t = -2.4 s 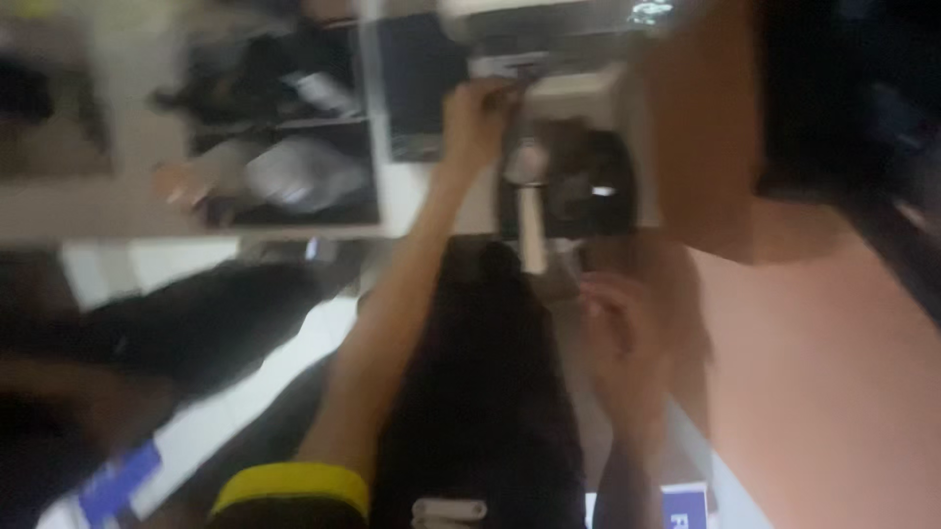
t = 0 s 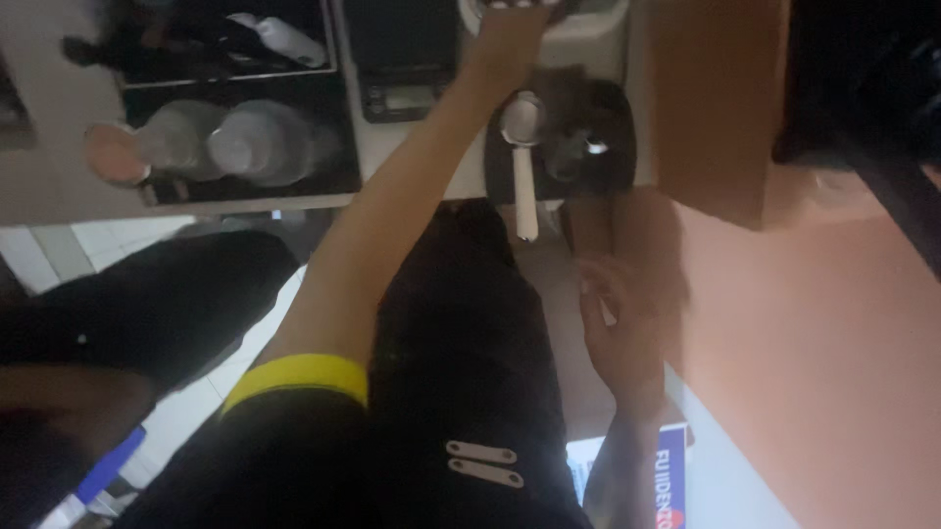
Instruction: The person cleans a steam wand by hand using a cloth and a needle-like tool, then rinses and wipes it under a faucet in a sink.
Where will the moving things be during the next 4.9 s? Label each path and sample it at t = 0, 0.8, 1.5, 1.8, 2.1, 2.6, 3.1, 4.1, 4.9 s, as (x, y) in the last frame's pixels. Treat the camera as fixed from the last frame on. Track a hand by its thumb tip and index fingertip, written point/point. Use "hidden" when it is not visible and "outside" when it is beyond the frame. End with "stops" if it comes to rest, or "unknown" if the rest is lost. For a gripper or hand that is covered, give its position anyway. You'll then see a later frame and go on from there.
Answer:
portafilter with cream handle: (523, 162) (523, 162) (523, 162) (523, 162) (523, 162) (553, 254) (560, 187) hidden hidden
left hand: (530, 25)/outside (405, 198)/(416, 164) (286, 387)/(305, 336) (397, 361)/(402, 331) (356, 329)/(346, 318) (389, 326)/(381, 331) (627, 136)/(618, 105) (599, 128)/(614, 102) (594, 143)/(614, 122)
right hand: (588, 283)/(583, 261) (530, 325)/(521, 300) (437, 357)/(434, 322) (450, 385)/(446, 361) (526, 373)/(527, 343) (547, 352)/(569, 323) (544, 204)/(534, 227) (495, 78)/(491, 78) (546, 106)/(539, 109)

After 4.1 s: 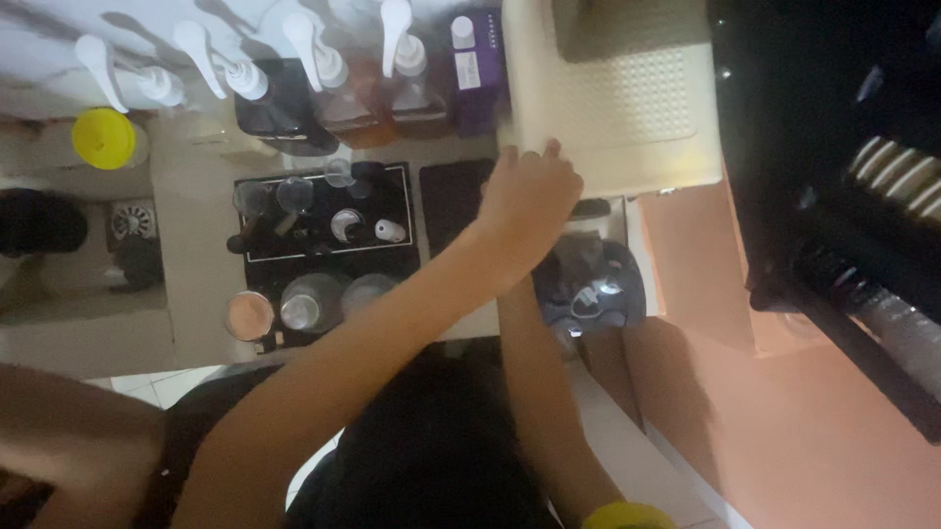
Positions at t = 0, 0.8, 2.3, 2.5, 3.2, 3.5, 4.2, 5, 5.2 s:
grey cleaning cloth: hidden hidden hidden hidden hidden (612, 240) (572, 255) (578, 247) (580, 275)
left hand: (547, 212)/(554, 198) (547, 222)/(557, 210) (492, 459)/(518, 426) (492, 454)/(523, 421) (484, 446)/(502, 421) (528, 309)/(536, 309) (554, 254)/(551, 241) (558, 240)/(561, 245) (566, 282)/(560, 275)
right hand: (491, 198)/(489, 199) (528, 216)/(524, 218) (542, 245)/(552, 222) (519, 203)/(507, 175) (560, 293)/(568, 272) (589, 249)/(590, 230) (601, 272)/(606, 257) (587, 233)/(574, 242) (591, 281)/(576, 283)

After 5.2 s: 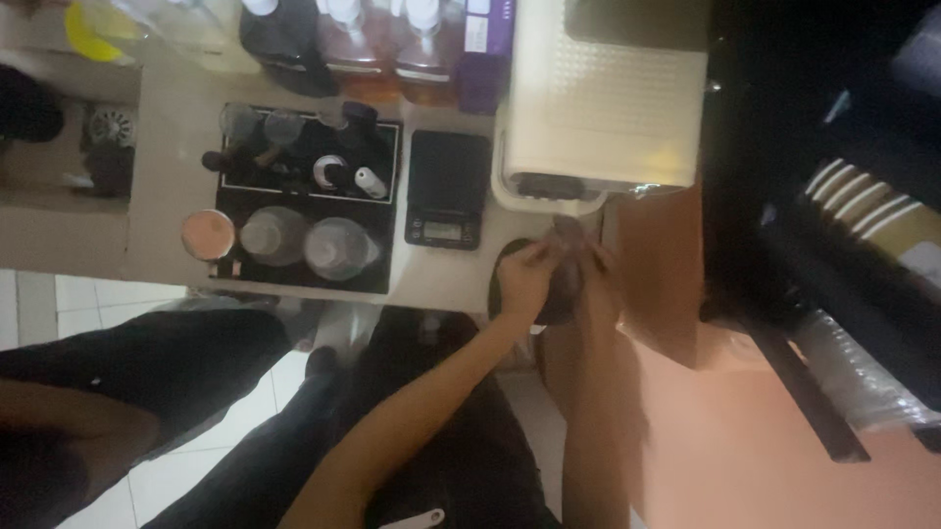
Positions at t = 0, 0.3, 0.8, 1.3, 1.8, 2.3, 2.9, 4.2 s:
grey cleaning cloth: (566, 247) (576, 220) (487, 302) (476, 230) (473, 222) (472, 154) (508, 232) (518, 376)
left hand: (557, 244)/(551, 238) (563, 203)/(558, 204) (479, 296)/(474, 289) (484, 243)/(482, 220) (459, 225)/(468, 206) (483, 182)/(481, 154) (479, 260)/(485, 254) (510, 395)/(515, 369)
right hand: (580, 247)/(564, 249) (592, 211)/(582, 209) (539, 333)/(545, 330) (485, 338)/(474, 339) (487, 337)/(476, 336) (492, 334)/(487, 332) (515, 259)/(522, 242) (521, 360)/(527, 348)

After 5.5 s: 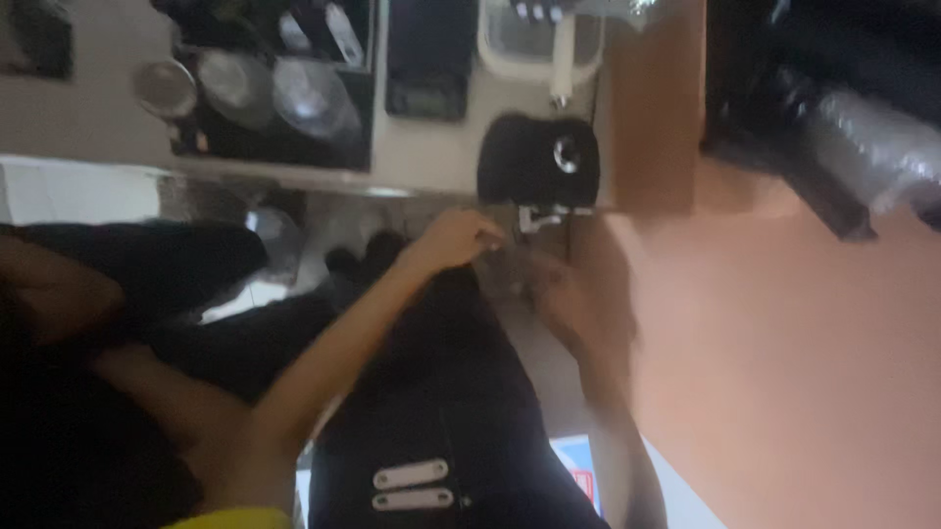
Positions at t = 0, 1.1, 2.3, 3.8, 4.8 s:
grey cleaning cloth: (509, 267) (560, 291) (547, 237) (543, 96) (469, 143)
left hand: (493, 244)/(495, 239) (531, 272)/(532, 251) (504, 202)/(504, 196) (486, 201)/(496, 205) (483, 271)/(492, 265)
right hand: (559, 252)/(559, 234) (588, 233)/(591, 204) (609, 241)/(589, 228) (508, 74)/(503, 51) (496, 130)/(484, 115)

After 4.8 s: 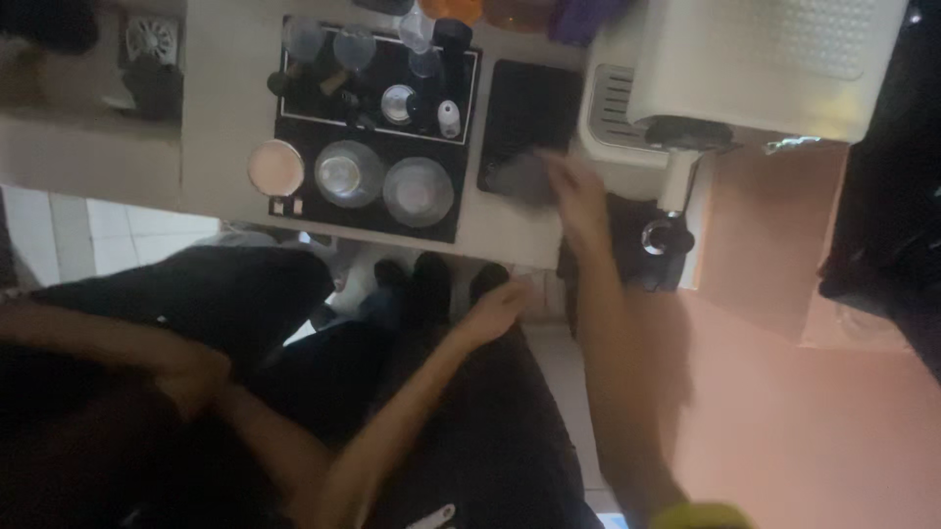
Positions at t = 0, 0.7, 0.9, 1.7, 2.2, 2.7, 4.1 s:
grey cleaning cloth: (523, 178) (590, 295) (560, 332) (550, 313) (512, 290) (520, 311) (516, 294)
black digital scale: (529, 126) (529, 126) (529, 126) (529, 126) (529, 126) (562, 122) (627, 243)
left hand: (526, 302)/(536, 297) (453, 324)/(436, 313) (428, 317)/(410, 310) (536, 316)/(533, 299) (538, 308)/(511, 295) (529, 320)/(523, 310) (508, 306)/(521, 284)
right hand: (551, 168)/(542, 152) (600, 337)/(615, 284) (538, 342)/(539, 324) (565, 303)/(564, 302) (574, 185)/(588, 170) (522, 144)/(604, 102) (560, 300)/(570, 269)

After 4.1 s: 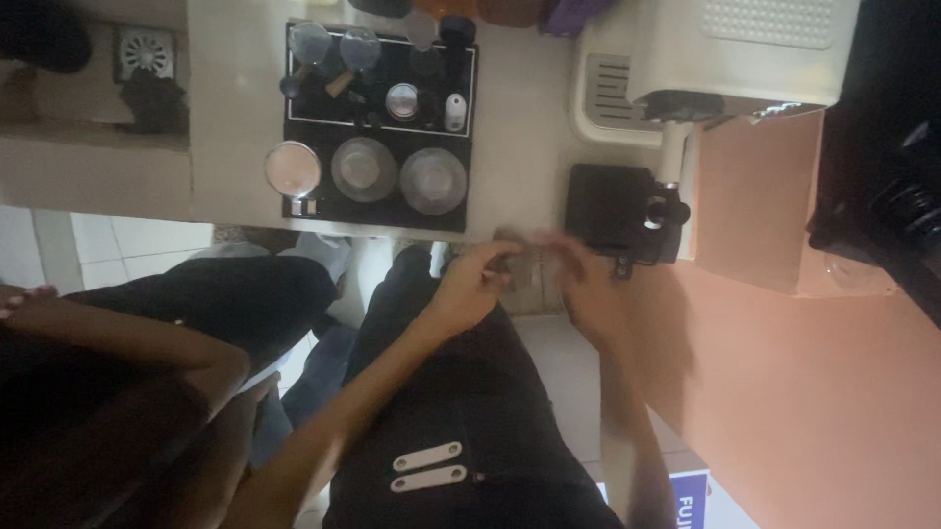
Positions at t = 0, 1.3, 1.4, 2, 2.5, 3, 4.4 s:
grey cleaning cloth: (513, 260) (521, 138) (527, 140) (529, 68) (537, 211) (539, 113) (283, 220)
left hand: (507, 272)/(518, 250) (456, 324)/(448, 308) (453, 322)/(447, 309) (453, 304)/(448, 297) (462, 317)/(461, 317) (441, 322)/(443, 319) (321, 225)/(301, 216)
right hand: (556, 261)/(562, 231) (485, 139)/(490, 96) (502, 128)/(517, 90) (493, 62)/(504, 28) (499, 209)/(511, 174) (510, 106)/(529, 68) (445, 275)/(440, 278)

